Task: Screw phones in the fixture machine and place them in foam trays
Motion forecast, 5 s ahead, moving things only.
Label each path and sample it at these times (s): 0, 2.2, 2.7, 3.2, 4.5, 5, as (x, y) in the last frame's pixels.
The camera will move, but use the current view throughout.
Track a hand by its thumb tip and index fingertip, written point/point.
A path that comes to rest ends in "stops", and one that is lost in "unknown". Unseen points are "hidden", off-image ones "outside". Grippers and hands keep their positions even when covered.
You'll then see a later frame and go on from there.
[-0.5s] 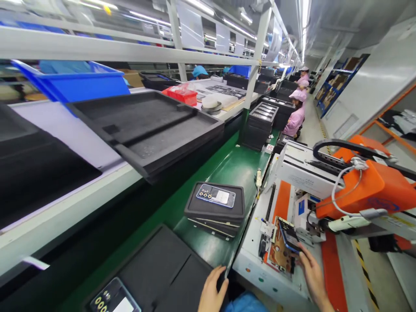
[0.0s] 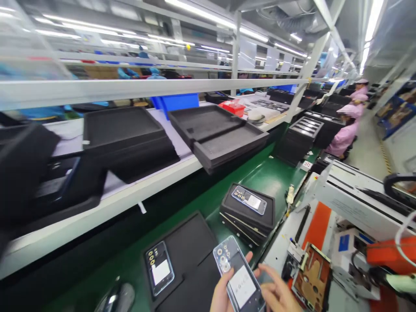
blue phone with white label: (249, 199) (324, 286) (316, 270) (316, 272) hidden hidden
blue phone with white label: (239, 277) hidden hidden (185, 246) (180, 251) (180, 251)
right hand: (261, 287)/(256, 267) outside/(324, 292) (310, 296)/(301, 272) (305, 292)/(303, 276) (274, 207)/(271, 204) (271, 210)/(270, 206)

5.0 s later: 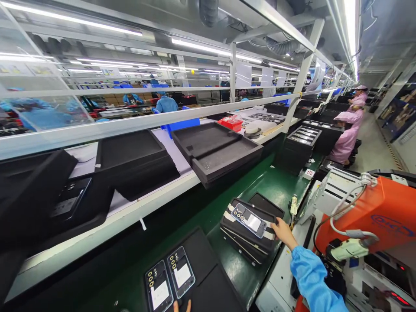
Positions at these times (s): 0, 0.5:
blue phone with white label: (248, 219) (248, 238)
small black tray with tape strips: (248, 225) (251, 246)
right hand: (272, 222)/(272, 218) (275, 252)/(281, 244)

